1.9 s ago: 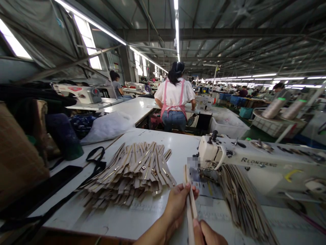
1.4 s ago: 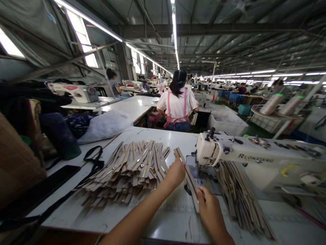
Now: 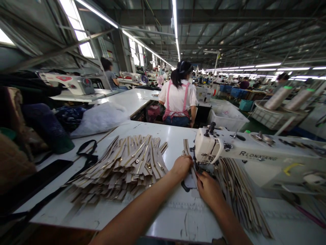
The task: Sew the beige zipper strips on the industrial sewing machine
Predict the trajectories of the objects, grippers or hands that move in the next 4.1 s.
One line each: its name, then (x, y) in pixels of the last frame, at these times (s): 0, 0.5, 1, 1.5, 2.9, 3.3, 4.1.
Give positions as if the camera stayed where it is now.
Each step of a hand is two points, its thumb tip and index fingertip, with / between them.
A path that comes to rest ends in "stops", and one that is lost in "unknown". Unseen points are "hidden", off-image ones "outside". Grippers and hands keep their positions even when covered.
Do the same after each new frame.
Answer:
beige zipper strip: (193, 169) (194, 169) (195, 170) (196, 171) (199, 179) (199, 178) (197, 171)
left hand: (192, 164)/(193, 168) (195, 164)/(195, 168) (195, 165)/(196, 168) (195, 167)/(196, 169) (197, 182)/(202, 181) (196, 183)/(201, 182) (196, 179)/(199, 174)
right hand: (200, 179)/(194, 173) (201, 179)/(197, 172) (202, 180)/(198, 174) (202, 181)/(198, 177) (203, 186)/(201, 188) (203, 188)/(201, 189) (201, 183)/(198, 179)

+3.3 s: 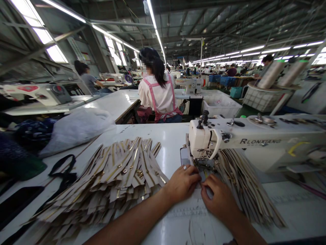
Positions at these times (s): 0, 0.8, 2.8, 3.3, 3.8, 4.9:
beige zipper strip: (200, 176) (196, 168) (178, 165) (189, 168) (198, 190) (204, 196)
left hand: (197, 182)/(203, 181) (197, 178)/(199, 172) (192, 190)/(190, 189) (202, 204)/(205, 205) (194, 178)/(200, 180) (195, 177)/(200, 172)
right hand: (205, 187)/(203, 188) (202, 182)/(198, 178) unknown

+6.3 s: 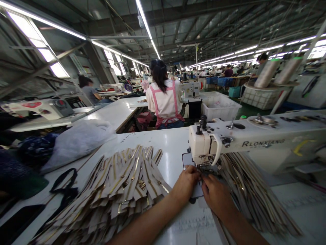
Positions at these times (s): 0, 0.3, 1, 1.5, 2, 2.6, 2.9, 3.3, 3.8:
beige zipper strip: (213, 212) (214, 213) (212, 212) (212, 209) (212, 209) (208, 208) (205, 198) (203, 197) (197, 199)
left hand: (199, 176)/(203, 178) (199, 177)/(204, 177) (200, 178)/(203, 176) (201, 180)/(205, 179) (201, 181)/(205, 181) (200, 184)/(203, 182) (200, 183)/(202, 182) (199, 182)/(201, 181) (193, 187)/(195, 186)
right hand: (206, 182)/(201, 179) (206, 181)/(201, 179) (206, 182)/(201, 180) (212, 194)/(206, 186) (213, 196)/(206, 193) (205, 181)/(201, 181) (204, 180)/(201, 180) (204, 181)/(199, 176) (200, 186)/(194, 184)

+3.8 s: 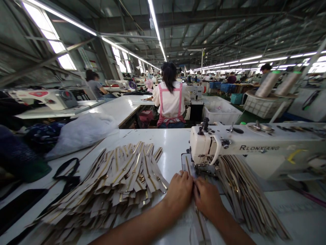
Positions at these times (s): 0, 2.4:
left hand: (190, 185)/(192, 185) (184, 218)/(190, 218)
right hand: (197, 185)/(192, 183) (261, 194)/(258, 197)

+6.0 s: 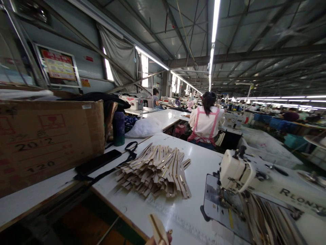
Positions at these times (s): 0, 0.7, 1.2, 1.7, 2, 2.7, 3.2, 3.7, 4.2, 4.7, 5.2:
beige zipper strip: hidden (212, 203) (213, 204) (213, 204) (214, 206) (216, 197) (218, 199) (218, 199) (219, 199) (219, 199) (220, 197)

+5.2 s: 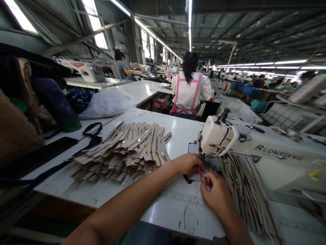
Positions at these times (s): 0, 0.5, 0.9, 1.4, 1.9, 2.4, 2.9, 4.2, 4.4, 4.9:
beige zipper strip: (201, 162) (201, 161) (201, 159) (200, 156) (200, 153) (200, 151) (199, 151) (212, 197) (206, 195) (204, 195)
left hand: (199, 173)/(204, 172) (200, 172)/(204, 174) (200, 171)/(203, 174) (200, 170)/(201, 169) (201, 168)/(200, 163) (201, 168)/(202, 160) (198, 168)/(200, 159) (214, 170)/(208, 174) (203, 167)/(200, 168) (201, 169)/(203, 170)
right hand: (205, 181)/(203, 179) (205, 181)/(205, 185) (205, 179)/(205, 182) (205, 177)/(202, 172) (205, 176)/(204, 167) (205, 176)/(204, 168) (206, 176)/(203, 169) (217, 169)/(207, 168) (205, 170)/(201, 169) (206, 172)/(201, 169)

